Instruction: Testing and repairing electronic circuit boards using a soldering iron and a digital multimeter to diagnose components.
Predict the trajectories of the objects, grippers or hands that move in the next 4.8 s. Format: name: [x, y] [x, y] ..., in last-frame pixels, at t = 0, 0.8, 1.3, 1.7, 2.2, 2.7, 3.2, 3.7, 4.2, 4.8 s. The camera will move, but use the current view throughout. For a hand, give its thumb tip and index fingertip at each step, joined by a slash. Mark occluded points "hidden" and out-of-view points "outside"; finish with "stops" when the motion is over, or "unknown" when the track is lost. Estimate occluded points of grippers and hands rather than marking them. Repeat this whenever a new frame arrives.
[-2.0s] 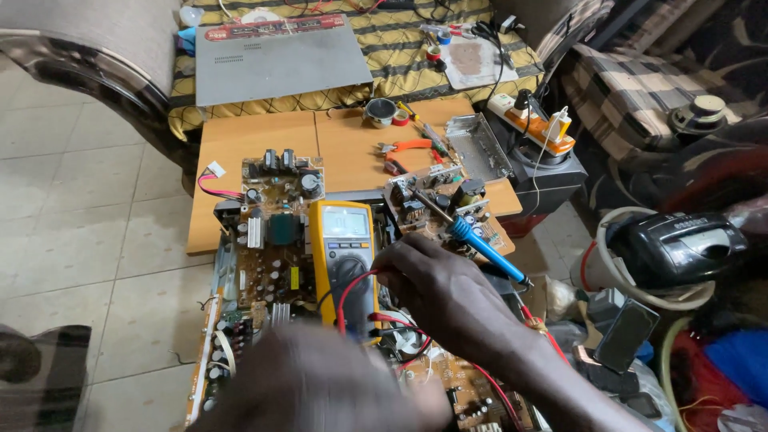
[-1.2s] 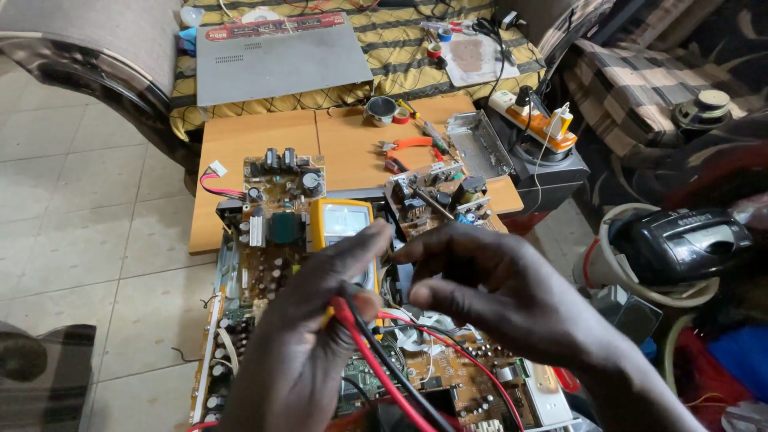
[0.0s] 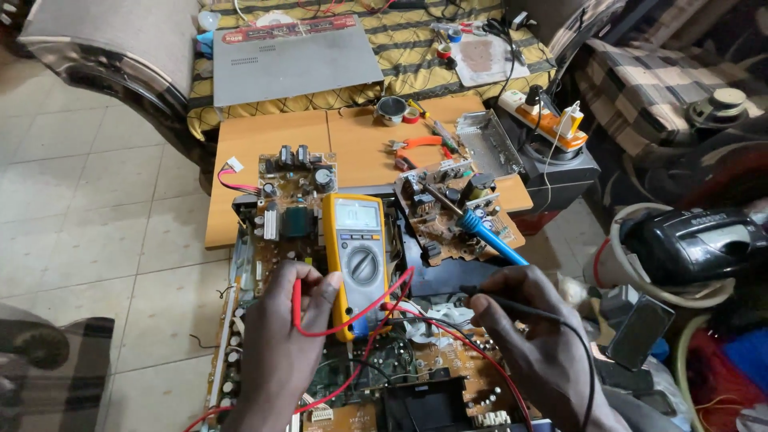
yellow digital multimeter: [358, 264] [323, 293] [383, 273] [374, 273] [381, 286] stops
red test probe: [296, 300] [246, 324] [334, 305] [329, 296] [355, 271] [456, 313] [462, 332] [466, 325] [457, 325] [449, 351]
black test probe: [502, 302] [495, 300] [504, 294] [516, 286] [526, 283] [513, 344] [549, 304] [552, 307] [535, 304] [516, 331]
left hand: [337, 278]/[321, 297] [306, 301]/[280, 308] [382, 293]/[354, 300] [373, 286]/[344, 300] [388, 282]/[392, 264] [482, 312]/[468, 323] [459, 324]/[470, 329] [461, 320]/[470, 325] [485, 319]/[478, 272] [463, 359]/[458, 344]
right hand: [476, 299]/[483, 294] [471, 295]/[474, 294] [480, 289]/[487, 287] [496, 282]/[500, 280] [509, 284]/[515, 279] [497, 340]/[492, 338] [544, 297]/[535, 291] [540, 299]/[532, 292] [520, 310]/[515, 294] [512, 345]/[503, 332]

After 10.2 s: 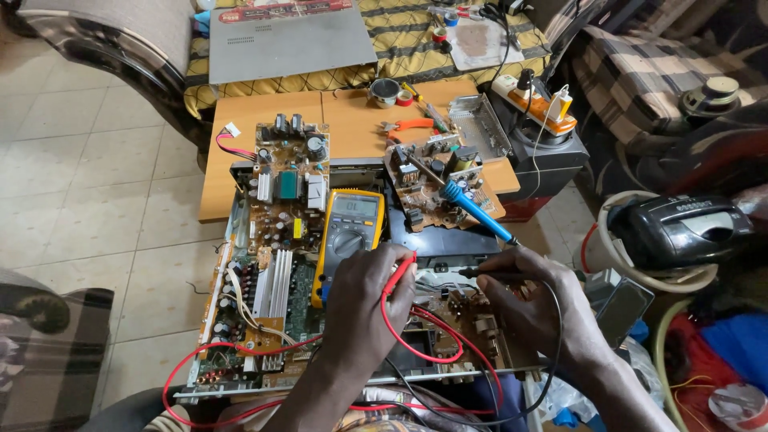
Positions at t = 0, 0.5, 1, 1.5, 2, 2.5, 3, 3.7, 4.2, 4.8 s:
red test probe: [402, 269] [401, 262] [413, 290] [414, 297] [418, 297] [419, 300] stops
black test probe: [492, 274] [495, 264] [487, 281] [488, 283] [487, 287] [485, 290] [484, 290] [478, 293] stops
left hand: [413, 272]/[409, 261] [413, 265]/[409, 252] [424, 293]/[425, 286] [423, 301]/[423, 300] [430, 303]/[428, 300] [433, 307]/[432, 300] [435, 308]/[434, 300] stops
right hand: [482, 282]/[480, 276] [482, 272]/[483, 264] [480, 288]/[477, 281] [484, 294]/[477, 287] [481, 297]/[474, 292] [481, 298]/[474, 295] [476, 299]/[470, 296] stops

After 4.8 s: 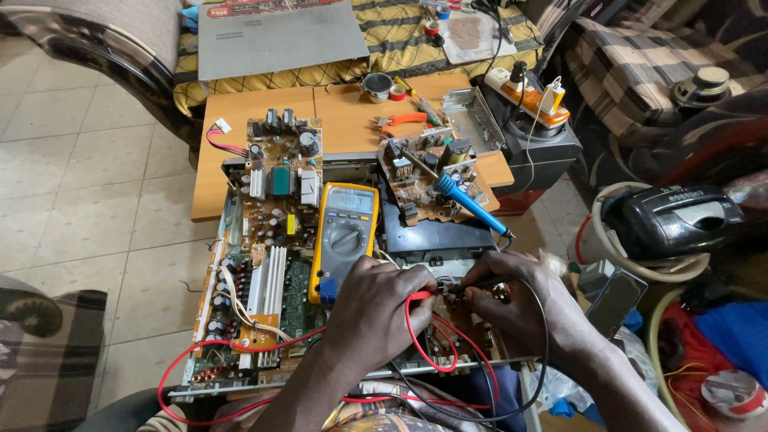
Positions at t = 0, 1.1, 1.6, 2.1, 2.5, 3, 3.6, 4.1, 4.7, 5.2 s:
red test probe: [419, 295] [421, 296] [418, 296] [413, 293] [415, 288] [425, 281] [400, 262] [356, 251] [368, 259] [373, 259]
black test probe: [473, 284] [475, 284] [495, 275] [483, 275] [485, 264] [485, 264] [487, 264] [486, 262] [454, 251] [433, 237]
left hand: [435, 301]/[432, 288] [436, 302]/[433, 289] [436, 302]/[433, 288] [419, 297]/[418, 295] [433, 285]/[442, 255] [417, 297]/[447, 265] [394, 286]/[417, 237] [374, 260]/[382, 226] [376, 279]/[387, 244] [373, 284]/[389, 252]
right hand: [470, 296]/[466, 290] [470, 295]/[466, 289] [484, 283]/[478, 279] [474, 283]/[471, 277] [478, 267]/[478, 264] [476, 269]/[477, 266] [478, 267]/[475, 266] [477, 268]/[476, 263] [445, 261]/[443, 249] [424, 244]/[426, 236]

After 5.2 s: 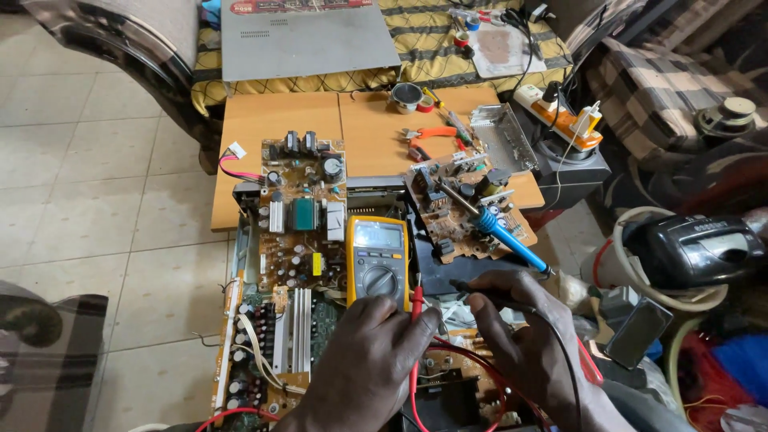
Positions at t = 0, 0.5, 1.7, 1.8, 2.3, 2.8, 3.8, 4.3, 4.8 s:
red test probe: [416, 311] [415, 308] [431, 330] [436, 333] [448, 345] [451, 336] [414, 316] stops
black test probe: [484, 290] [473, 292] [490, 316] [488, 317] [487, 317] [490, 309] [442, 319] [448, 321] [441, 295]
left hand: [415, 338]/[436, 305] [417, 333]/[433, 305] [437, 356]/[449, 342] [442, 358]/[454, 346] [452, 366]/[449, 366] [453, 367]/[457, 352] [405, 324]/[411, 284] unknown
right hand: [475, 299]/[474, 287] [466, 295]/[458, 283] [491, 308]/[481, 315] [491, 308]/[481, 316] [487, 308]/[481, 315] [483, 304]/[484, 299] [473, 337]/[426, 292] [460, 328]/[427, 299] [499, 284]/[476, 260]

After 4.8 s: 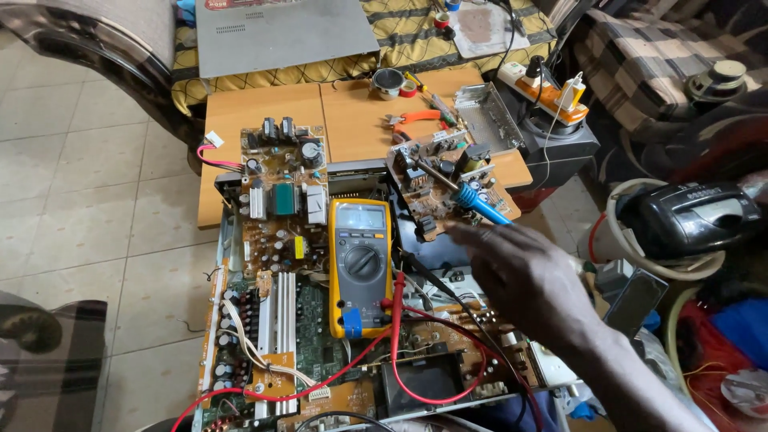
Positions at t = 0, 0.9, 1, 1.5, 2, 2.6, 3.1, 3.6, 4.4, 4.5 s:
blue soldering iron: [473, 200] [532, 159] [545, 157] [524, 187] [519, 191] stops
left hand: outside/[558, 413] [419, 119]/[427, 131] [422, 126]/[428, 129] [435, 151]/[436, 147] [442, 157]/[445, 156] stops
right hand: [475, 254]/[451, 231] [539, 181]/[544, 163] [550, 181]/[554, 166] [535, 201]/[533, 186] [528, 206]/[529, 190] stops

